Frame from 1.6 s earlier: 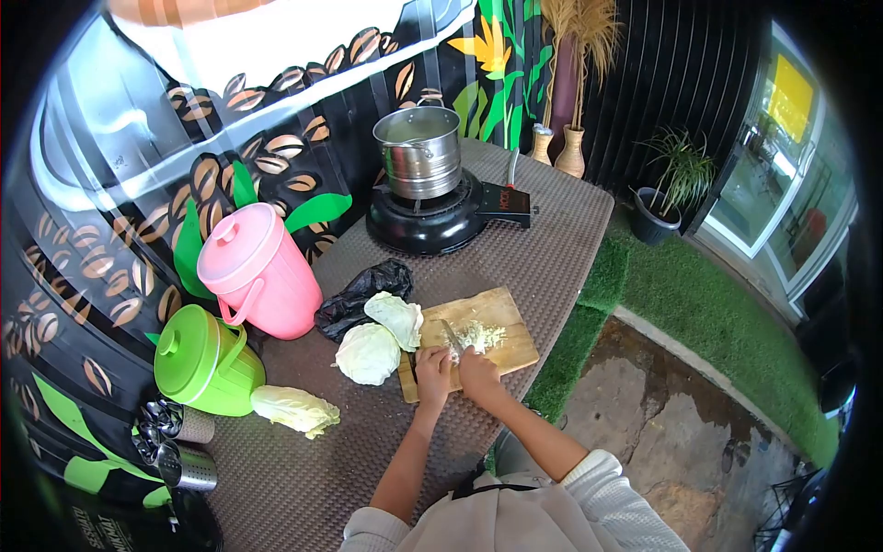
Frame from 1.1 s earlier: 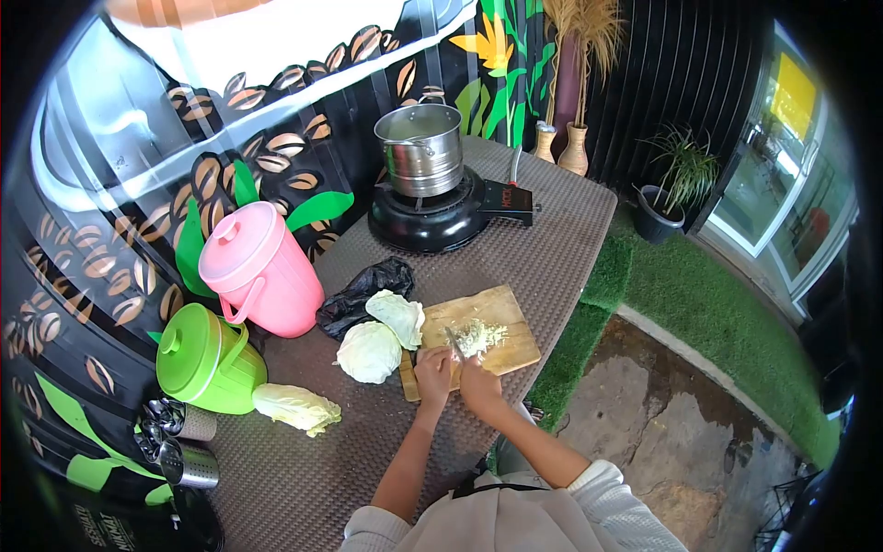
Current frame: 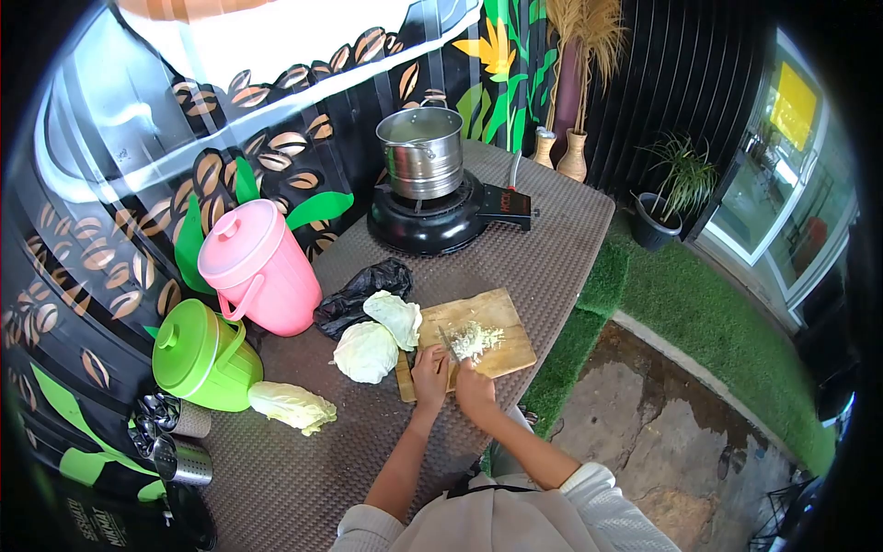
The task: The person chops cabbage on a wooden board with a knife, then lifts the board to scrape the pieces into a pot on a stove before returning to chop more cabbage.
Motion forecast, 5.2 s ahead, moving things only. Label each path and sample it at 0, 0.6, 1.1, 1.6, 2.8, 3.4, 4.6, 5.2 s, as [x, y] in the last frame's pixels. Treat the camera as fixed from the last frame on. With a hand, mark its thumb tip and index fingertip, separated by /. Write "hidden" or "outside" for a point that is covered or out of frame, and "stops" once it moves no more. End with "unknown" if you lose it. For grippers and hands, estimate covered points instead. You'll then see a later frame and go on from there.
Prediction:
right hand: [462, 379]/[469, 370] [473, 363]/[479, 357] [479, 360]/[484, 352] [477, 369]/[481, 360] [471, 370]/[478, 363] [469, 381]/[475, 374] [461, 382]/[469, 373] [458, 372]/[467, 365]

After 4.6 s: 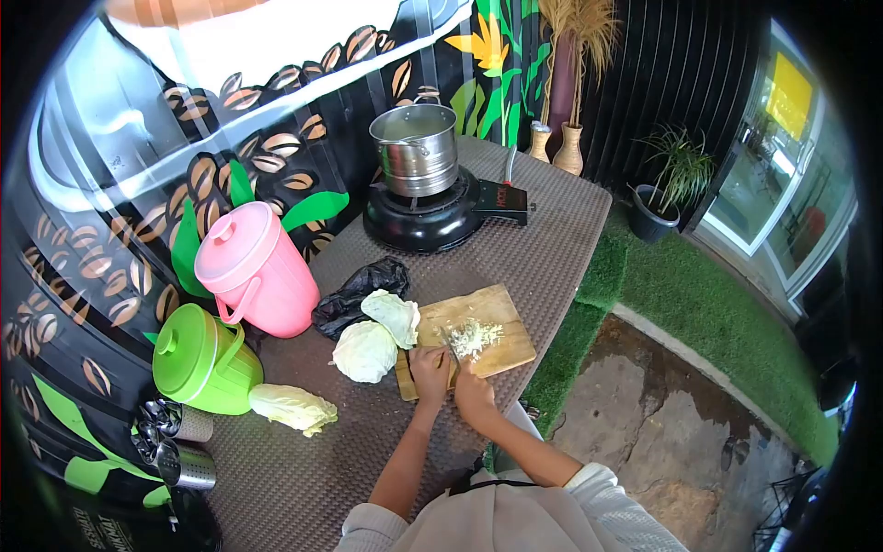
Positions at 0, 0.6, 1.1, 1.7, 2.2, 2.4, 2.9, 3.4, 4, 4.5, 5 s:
kitchen knife with steel blade: [450, 346] [448, 344] [453, 346] [480, 338] [474, 345] [470, 344] [468, 336] [469, 335] [464, 334] stops
left hand: [446, 354]/[445, 350] [446, 354]/[443, 352] [445, 353]/[444, 351] [465, 358]/[456, 349] [464, 367]/[457, 352] [467, 357]/[458, 347] [462, 353]/[454, 341] [447, 345]/[443, 328] [451, 343]/[455, 337] stops
right hand: [461, 380]/[469, 371] [457, 369]/[466, 363] [462, 372]/[471, 363] [494, 358]/[503, 356] [483, 371]/[492, 365] [481, 371]/[489, 365] [478, 361]/[488, 353] [481, 362]/[488, 350] [475, 365]/[481, 348] [468, 364]/[476, 351] [475, 375]/[478, 355]

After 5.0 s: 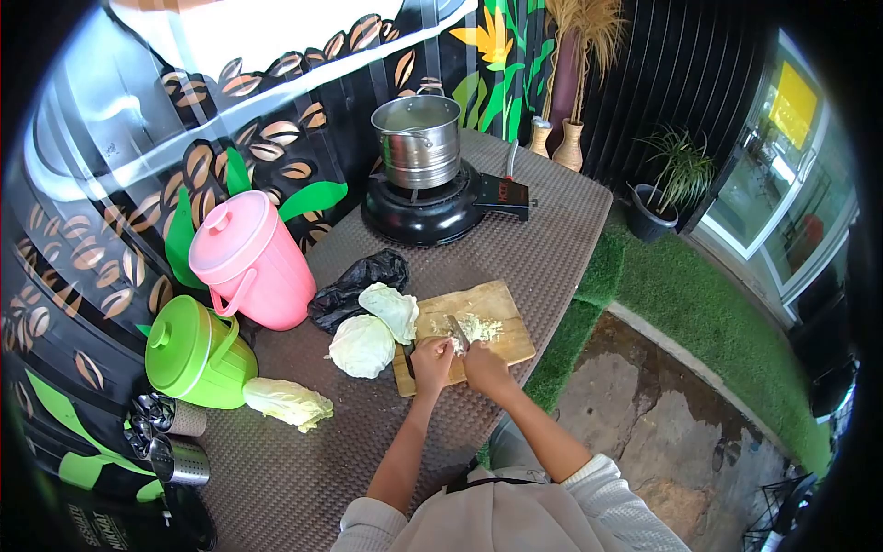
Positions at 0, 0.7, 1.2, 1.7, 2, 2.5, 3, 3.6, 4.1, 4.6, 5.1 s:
kitchen knife with steel blade: [461, 335] [459, 335] [464, 333] [468, 334] [468, 339] [461, 338] [465, 343] [449, 342] stops
left hand: [451, 343]/[449, 337] [452, 343]/[450, 333] [456, 345]/[455, 335] [457, 345]/[456, 337] [451, 346]/[452, 340] [445, 342]/[444, 336] [432, 341]/[432, 319] [436, 347]/[434, 339] stops
right hand: [474, 372]/[477, 352] [467, 362]/[477, 355] [471, 357]/[480, 352] [479, 359]/[487, 353] [480, 372]/[488, 367] [473, 373]/[478, 362] [475, 362]/[483, 359] [459, 365]/[468, 362] [460, 365]/[467, 359] [453, 366]/[464, 364] [457, 372]/[462, 365]

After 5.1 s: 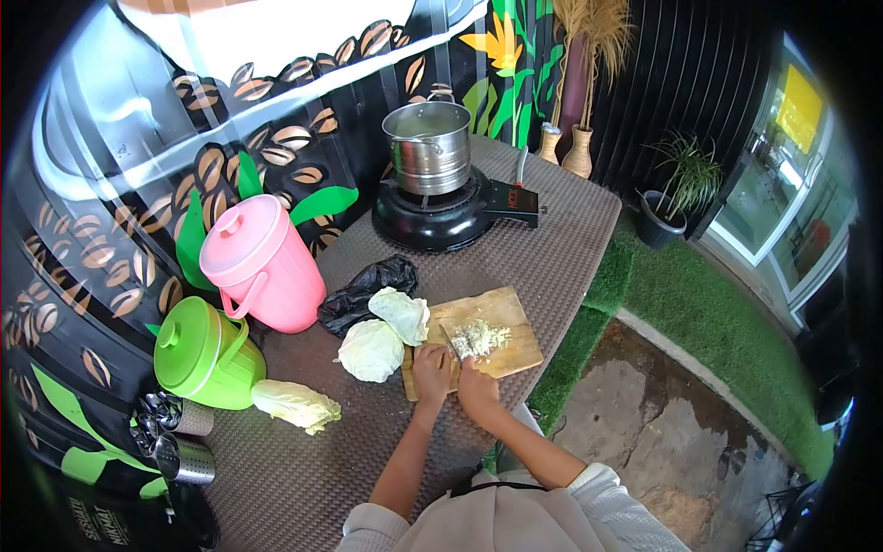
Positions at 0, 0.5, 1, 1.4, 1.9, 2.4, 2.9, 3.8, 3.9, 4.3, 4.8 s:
kitchen knife with steel blade: [453, 346] [456, 350] [462, 345] [462, 345] [513, 328] [491, 334] [481, 342] [475, 344] [471, 342] [469, 345] [481, 335]
left hand: [446, 353]/[445, 349] [450, 353]/[449, 350] [454, 354]/[454, 348] [458, 350]/[456, 345] [467, 344]/[465, 336] [470, 348]/[467, 336] [471, 347]/[471, 338] [467, 349]/[467, 344] [467, 350]/[467, 344] [464, 348]/[464, 343] [454, 327]/[458, 307]
right hand: [465, 378]/[470, 371] [473, 381]/[477, 375] [481, 373]/[484, 366] [481, 370]/[482, 365] [521, 347]/[528, 347] [503, 354]/[513, 351] [484, 374]/[494, 365] [480, 376]/[487, 370] [476, 377]/[484, 370] [476, 384]/[484, 373] [497, 360]/[498, 359]

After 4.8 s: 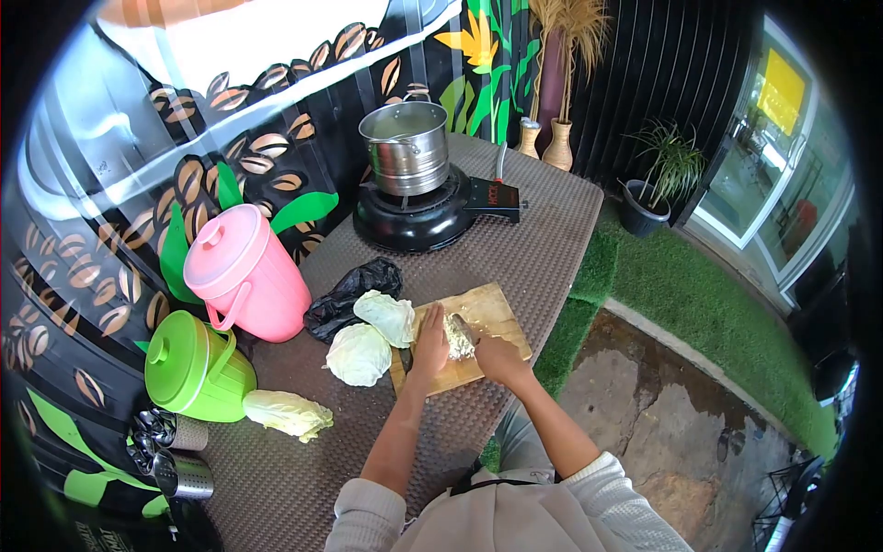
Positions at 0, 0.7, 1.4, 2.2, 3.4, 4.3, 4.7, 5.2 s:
kitchen knife with steel blade: [468, 333] [456, 333] [452, 342] [451, 341] [444, 338] [454, 336] stops
left hand: [440, 326]/[443, 306] [440, 340]/[441, 327] [435, 341]/[437, 330] [440, 345]/[441, 339] [436, 348]/[434, 341] [442, 349]/[442, 339] [449, 352]/[450, 341] [450, 351]/[449, 343]
right hand: [485, 357]/[486, 356] [466, 361]/[475, 354] [465, 377]/[472, 365] [461, 372]/[465, 363] [455, 368]/[465, 356] [465, 359]/[473, 350] [475, 363]/[481, 357] [472, 363]/[477, 357]

